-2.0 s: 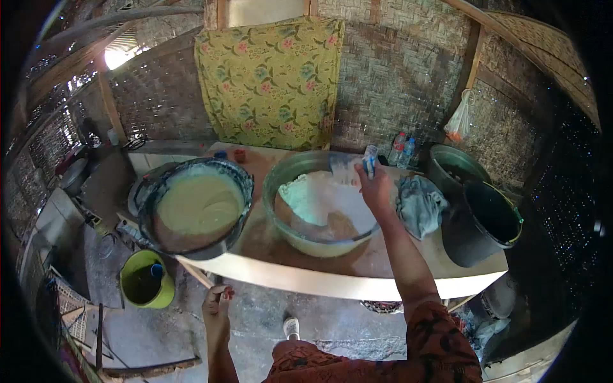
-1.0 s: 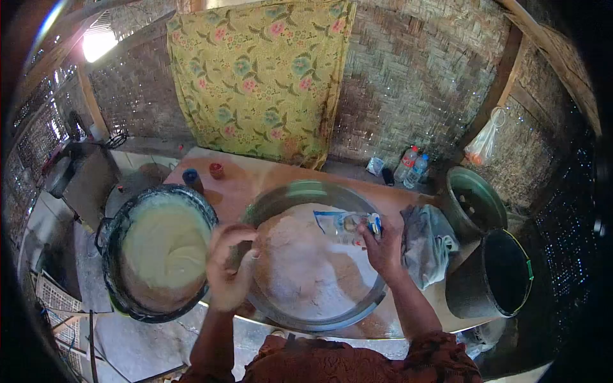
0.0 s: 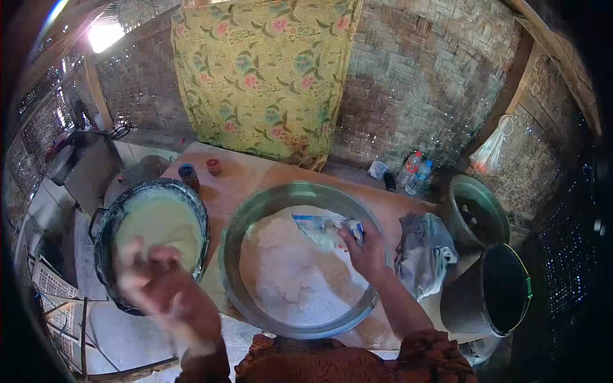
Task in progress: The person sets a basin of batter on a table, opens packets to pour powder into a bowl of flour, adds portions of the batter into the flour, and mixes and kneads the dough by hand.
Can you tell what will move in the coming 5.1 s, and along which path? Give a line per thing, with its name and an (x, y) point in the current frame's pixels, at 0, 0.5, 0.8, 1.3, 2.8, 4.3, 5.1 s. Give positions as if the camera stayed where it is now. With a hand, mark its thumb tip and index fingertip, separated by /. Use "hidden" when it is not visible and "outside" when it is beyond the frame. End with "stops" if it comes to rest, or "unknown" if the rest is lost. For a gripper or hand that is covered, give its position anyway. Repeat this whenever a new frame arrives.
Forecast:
clear plastic packet with blue print: (328, 231) (336, 232) (339, 224) (347, 214) (377, 163) stops
left hand: (199, 284)/(163, 260) (261, 246)/(251, 234) (262, 246)/(254, 235) (262, 244)/(257, 234) (247, 236)/(249, 231) (247, 239)/(244, 236) (249, 241)/(249, 237)
right hand: (347, 230)/(356, 226) (358, 229)/(363, 222) (353, 226)/(357, 219) (358, 217)/(363, 209) (367, 170)/(369, 171) (313, 279)/(292, 268) (322, 262)/(313, 254)

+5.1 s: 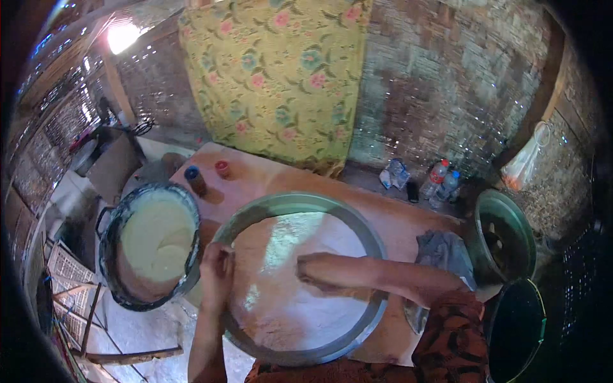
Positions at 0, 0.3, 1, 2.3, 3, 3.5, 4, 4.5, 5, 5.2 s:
clear plastic packet with blue print: (397, 173) (397, 173) (398, 174) (302, 244) (316, 243) (335, 237) (399, 164) (389, 171) stops
left hand: (230, 257)/(229, 253) (233, 256)/(233, 252) (228, 254)/(226, 250) (231, 261)/(226, 257) (229, 260)/(225, 257) (232, 260)/(229, 257) (230, 256)/(229, 251) (230, 256)/(229, 250) (170, 277)/(161, 272) (85, 271)/(78, 268)
right hand: (310, 288)/(301, 277) (332, 229)/(326, 221) (387, 183)/(393, 185) (323, 236)/(319, 227) (335, 240)/(333, 236) (362, 238)/(359, 229) (414, 173)/(414, 170) (395, 175)/(394, 172) (226, 230)/(233, 227) (181, 243)/(199, 232)

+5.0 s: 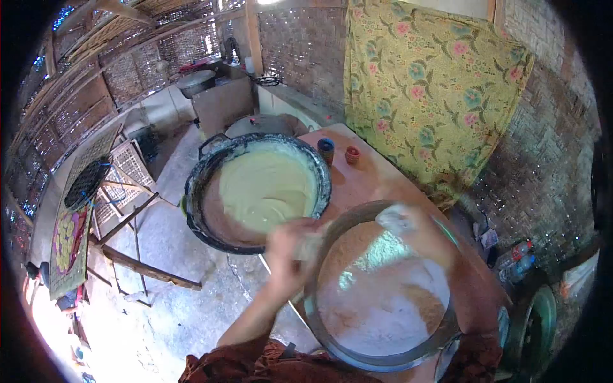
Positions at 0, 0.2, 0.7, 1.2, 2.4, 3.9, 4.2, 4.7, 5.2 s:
black two-handled basin of batter: (258, 193) (258, 193) (259, 189) (267, 183) (273, 185) (268, 177) (262, 169) (259, 169) (269, 176)
left hand: (305, 239)/(303, 231) (173, 183)/(166, 176) (199, 168)/(200, 159) (209, 173)/(203, 166) (213, 179)/(204, 166) (288, 126)/(289, 111) (285, 125)/(287, 112) (281, 121)/(282, 110) (285, 127)/(289, 115)
right hand: (386, 221)/(388, 220) (315, 208)/(335, 206) (342, 196)/(350, 192) (292, 171)/(302, 173) (282, 156)/(276, 164) (296, 173)/(310, 178) (299, 182)/(309, 179) (293, 198)/(293, 209) (374, 228)/(384, 231)

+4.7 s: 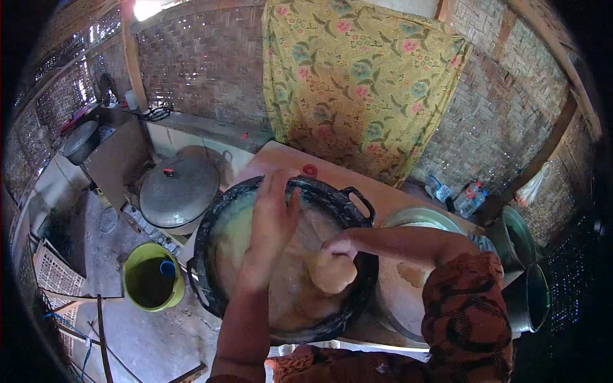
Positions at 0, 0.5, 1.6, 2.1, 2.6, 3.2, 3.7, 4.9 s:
black two-handled basin of batter: (284, 259) (307, 261) (302, 266) (309, 266) (310, 261) (320, 260) (327, 259) (284, 263)
left hand: (295, 190)/(293, 174) (303, 196)/(304, 179) (292, 191)/(292, 176) (283, 189)/(282, 174) (282, 189)/(279, 174) (283, 192)/(284, 175) (289, 192)/(293, 180) (250, 184)/(249, 173)
right hand: (314, 260)/(315, 269) (424, 251)/(422, 246) (427, 256)/(432, 249) (432, 256)/(433, 245) (437, 254)/(433, 240) (427, 251)/(425, 242) (440, 266)/(442, 257) (296, 221)/(300, 215)

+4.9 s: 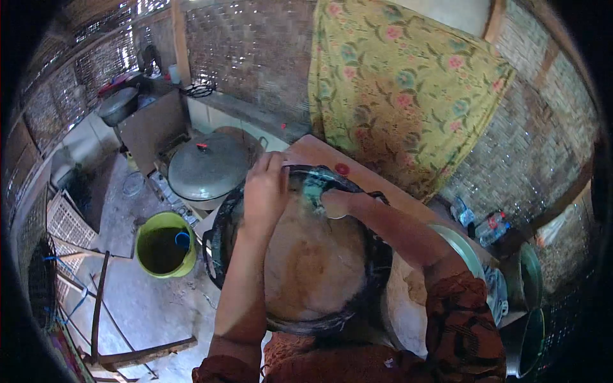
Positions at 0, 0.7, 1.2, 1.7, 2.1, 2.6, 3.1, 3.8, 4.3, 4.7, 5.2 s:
black two-handled basin of batter: (299, 251) (300, 249) (318, 253) (321, 254) (322, 255) (319, 252) (320, 254) (328, 254) (347, 238) (330, 259) (326, 257)
left hand: (282, 169)/(283, 158) (292, 175)/(292, 161) (301, 177)/(306, 165) (307, 180)/(310, 168) (309, 181)/(313, 170) (304, 181)/(308, 169) (305, 183)/(310, 171) (328, 195)/(335, 183) stops
right hand: (319, 215)/(324, 210) (359, 266)/(345, 261) (432, 297)/(430, 284) (450, 291)/(439, 300) (438, 285)/(444, 288) (444, 277)/(441, 282) (427, 267)/(438, 263) (440, 288)/(442, 277) (422, 301)/(420, 295) (433, 296)/(433, 290) (414, 288)/(415, 285)

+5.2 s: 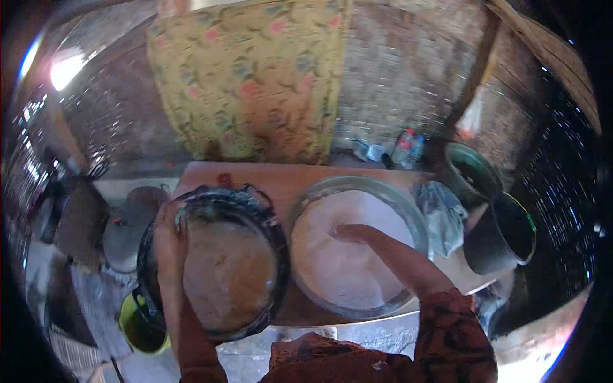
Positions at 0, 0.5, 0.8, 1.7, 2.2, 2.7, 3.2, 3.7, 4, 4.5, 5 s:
black two-handled basin of batter: (214, 264) (205, 267) (202, 269) (208, 231) (241, 172) (249, 172) (231, 182) (223, 193) (221, 202) (229, 202) (276, 218)
left hand: (181, 216)/(180, 205) (120, 299)/(110, 292) (143, 311)/(141, 309) (120, 285)/(117, 269) (170, 215)/(151, 198) (176, 205)/(159, 190) (139, 221)/(135, 202) (131, 234)/(139, 222) (137, 247)/(144, 235) (114, 260)/(122, 245) (182, 278)/(183, 257)
right hand: (335, 248)/(337, 244) (359, 234)/(356, 225) (323, 205)/(319, 201) (260, 143)/(267, 148) (325, 113)/(325, 129) (324, 116)/(323, 132) (285, 99)/(289, 117) (249, 110)/(257, 113) (244, 125)/(253, 130) (258, 99)/(264, 110) (314, 123)/(318, 135)

